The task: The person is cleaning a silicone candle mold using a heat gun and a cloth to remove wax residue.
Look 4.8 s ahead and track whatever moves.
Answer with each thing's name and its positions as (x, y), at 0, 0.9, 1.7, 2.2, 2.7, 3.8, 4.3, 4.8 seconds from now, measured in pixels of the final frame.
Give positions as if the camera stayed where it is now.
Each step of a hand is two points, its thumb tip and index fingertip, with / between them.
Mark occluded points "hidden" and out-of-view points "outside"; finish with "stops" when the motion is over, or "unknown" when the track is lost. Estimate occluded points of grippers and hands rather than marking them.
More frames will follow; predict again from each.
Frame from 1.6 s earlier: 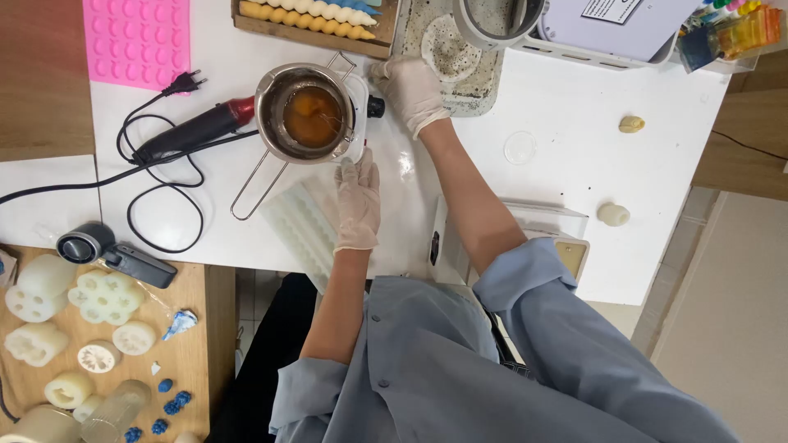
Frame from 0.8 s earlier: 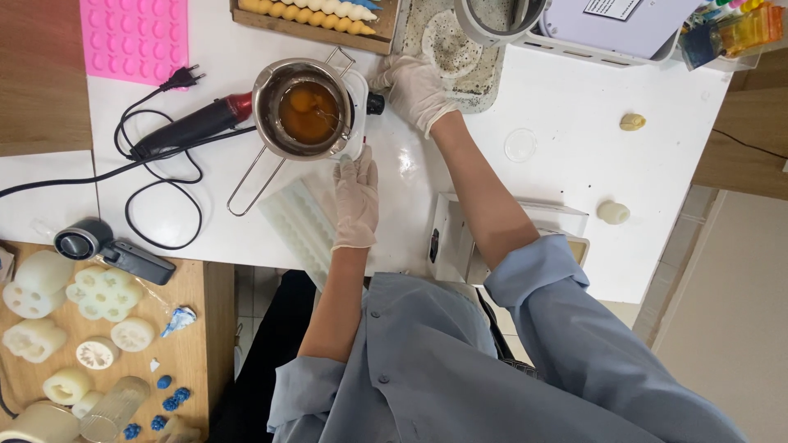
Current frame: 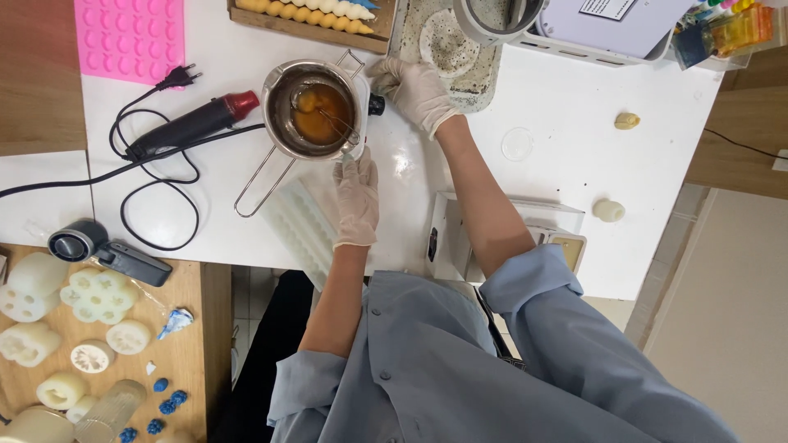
slim metal hand tool: hidden hidden hidden (423, 126) (415, 118) (416, 109) (370, 61) (370, 61)
left hand: (348, 160)/(345, 154) (347, 160)/(350, 156) (347, 165)/(346, 162) (366, 213)/(379, 202) (316, 282)/(338, 265) (43, 336)/(28, 329) outside unknown
right hand: (386, 88)/(371, 75) (375, 90)/(376, 78) (379, 98)/(368, 86) (407, 63)/(414, 61) (420, 128)/(429, 120) (404, 156)/(422, 148) outside outside

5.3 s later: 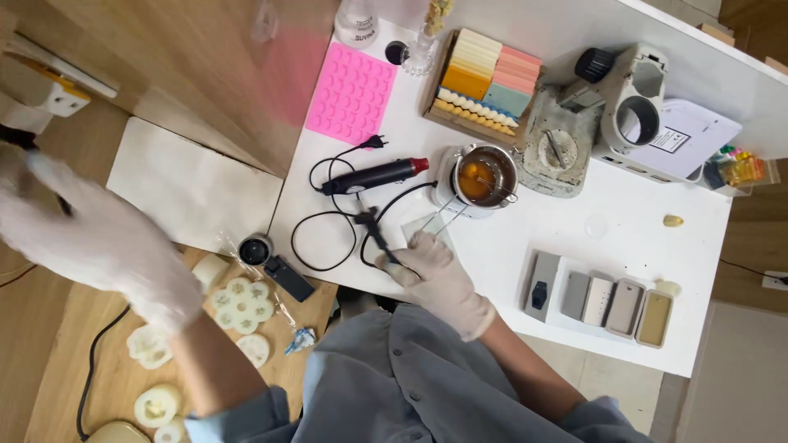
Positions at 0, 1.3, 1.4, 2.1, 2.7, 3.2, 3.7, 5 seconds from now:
black heat gun with red nozzle: (376, 175) (376, 175) (376, 175) (376, 175) (376, 175) (376, 175) (413, 180) (517, 353)
hot plate's thick black cord and plug: (368, 220) (431, 197) (431, 197) (431, 197) (431, 197) (431, 197) (431, 197) (443, 205)
heat gun's black two-pin plug: (372, 143) (293, 191) (287, 183) (137, 105) (143, 83) (165, 126) (165, 126) hidden
left hand: (47, 181)/(15, 175) (349, 270)/(344, 261) (325, 270)/(322, 261) (105, 163)/(85, 140) (105, 93)/(102, 104) (110, 142)/(90, 122) (404, 208)/(395, 162) (428, 247)/(411, 249)
right hand: (387, 271)/(394, 271) (344, 275)/(348, 226) (315, 283)/(326, 212) (150, 119)/(148, 148) (148, 95)/(149, 110) (338, 295)/(329, 288) (474, 330)/(463, 319) (583, 409)/(539, 350)

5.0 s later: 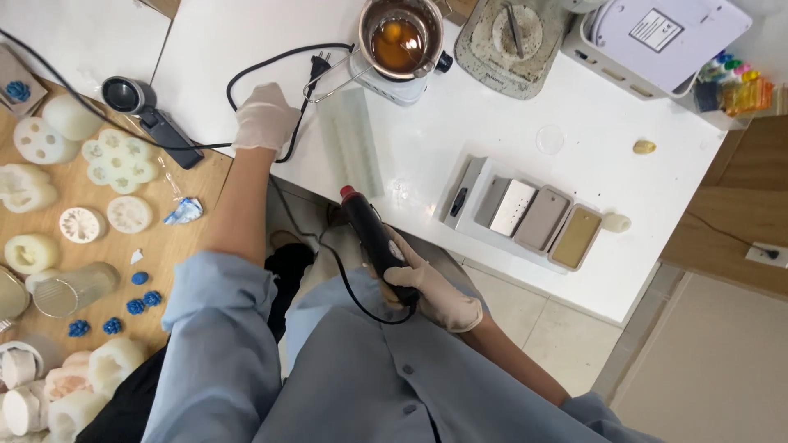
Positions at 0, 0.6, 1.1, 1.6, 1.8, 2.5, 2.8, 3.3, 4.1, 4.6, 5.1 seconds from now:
black heat gun with red nozzle: (377, 244) (368, 237) (361, 229) (359, 232) (363, 232) (369, 228) (365, 230) (367, 224) (369, 231) (375, 219) (371, 205)
long translucent silicone candle mold: (351, 143) (351, 143) (351, 143) (351, 143) (351, 143) (351, 143) (351, 143) (351, 143) (357, 144) (363, 163) (369, 167)
hot plate's thick black cord and plug: (319, 66) (287, 35) (302, 38) stops
left hand: (296, 114)/(279, 115) (268, 66)/(256, 47) unknown
right hand: (387, 279)/(374, 225) (372, 264)/(376, 224) (366, 227)/(357, 221) (364, 221)/(352, 232) (365, 216)/(353, 239) (372, 210)/(357, 232) (369, 213)/(352, 235) (371, 208)/(354, 230) (380, 214)/(355, 234) (384, 204)/(355, 221) (380, 188)/(354, 205)

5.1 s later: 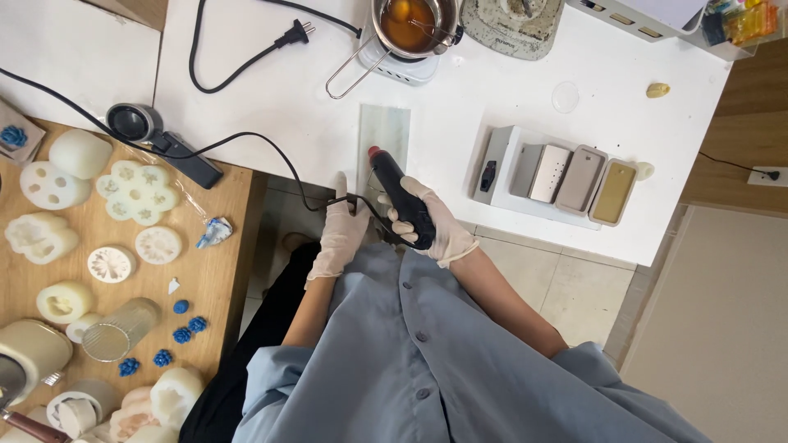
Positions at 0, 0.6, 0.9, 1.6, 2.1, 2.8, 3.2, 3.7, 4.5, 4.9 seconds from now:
black heat gun with red nozzle: (401, 197) (400, 190) (400, 196) (398, 182) (396, 181) (394, 174) (395, 162) (391, 162) (398, 169) (400, 173)
left hand: (363, 206)/(339, 175) (363, 212)/(347, 186) (364, 218)/(350, 193) (366, 217)/(351, 185) (368, 211)/(352, 178) (362, 207)/(354, 189) (366, 204)/(355, 181) (365, 204)/(354, 181) (364, 206)/(355, 181) (363, 207)/(356, 192)
right hand: (407, 178)/(382, 200) (405, 172)/(383, 195) (404, 177)/(381, 201) (402, 163)/(381, 187) (399, 160)/(381, 185) (397, 154)/(379, 178) (398, 144)/(380, 167) (396, 142)/(379, 165) (403, 150)/(389, 172) (406, 152)/(392, 175)

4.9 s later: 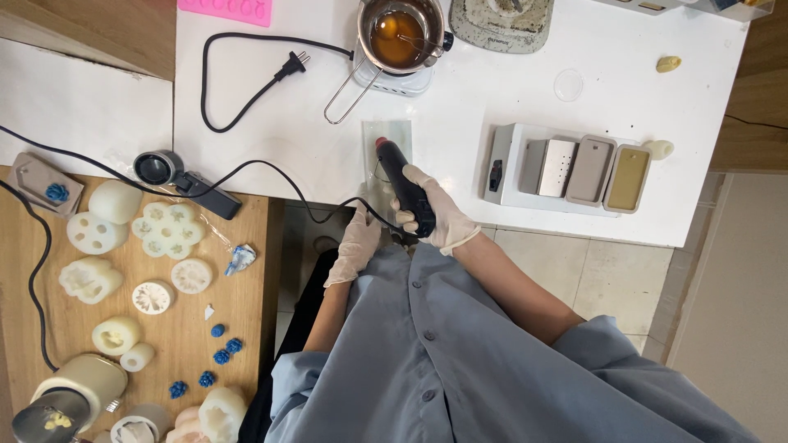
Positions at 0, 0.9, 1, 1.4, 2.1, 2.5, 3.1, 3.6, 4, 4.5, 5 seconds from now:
black heat gun with red nozzle: (405, 186) (407, 185) (407, 175) (408, 176) (411, 165) (415, 165) (426, 190) (437, 184) (437, 204) (443, 227) (447, 233)
long translucent silicone candle mold: (387, 172) (386, 169) (387, 169) (387, 168) (386, 168) (386, 167) (386, 167) (388, 162) (391, 159) (394, 148) (396, 144)
left hand: (377, 219)/(370, 204) (378, 219)/(360, 193) (378, 219)/(360, 193) (378, 218)/(359, 192) (379, 220)/(357, 189) (380, 220)/(360, 190) (380, 220)/(364, 199) (383, 220)/(361, 195) (384, 217)/(359, 189) (381, 208)/(361, 174) (377, 213)/(361, 177)
right hand: (408, 165)/(398, 189) (410, 164)/(392, 189) (410, 156)/(390, 180) (413, 157)/(394, 179) (416, 147)/(398, 171) (418, 147)/(399, 171) (428, 172)/(409, 191) (444, 168)/(415, 190) (444, 187)/(416, 212) (451, 209)/(420, 234) (458, 220)/(423, 240)

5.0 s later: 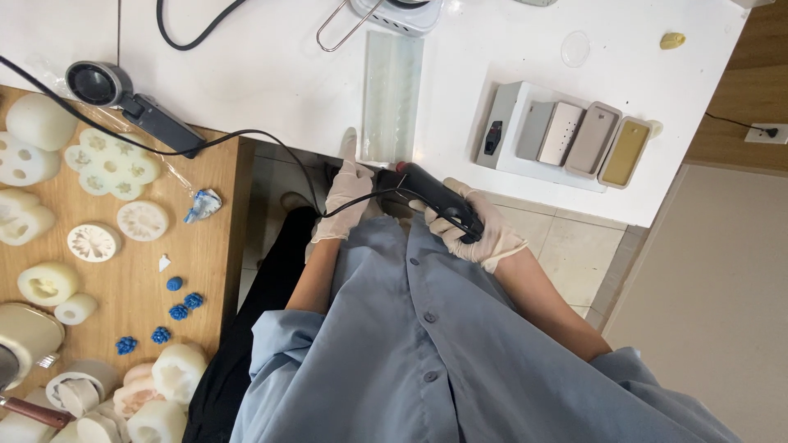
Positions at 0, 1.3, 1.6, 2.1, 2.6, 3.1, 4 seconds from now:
black heat gun with red nozzle: (440, 201) (438, 189) (436, 189) (441, 190) (435, 189) (445, 174) (443, 168)
long translucent silicone candle mold: (390, 98) (404, 80) (404, 79) (407, 80) (407, 80) (404, 81) (402, 99)
left hand: (363, 174)/(348, 132) (365, 173)/(359, 137) (364, 178)/(359, 150) (365, 175)/(360, 135) (367, 180)/(360, 137) (364, 177)/(356, 154) (347, 173)/(328, 160)
right hand: (452, 188)/(414, 206) (446, 178)/(414, 193) (446, 180)/(420, 193) (451, 182)/(419, 193) (447, 180)/(410, 193) (453, 156)/(438, 180) (458, 149)/(417, 171)

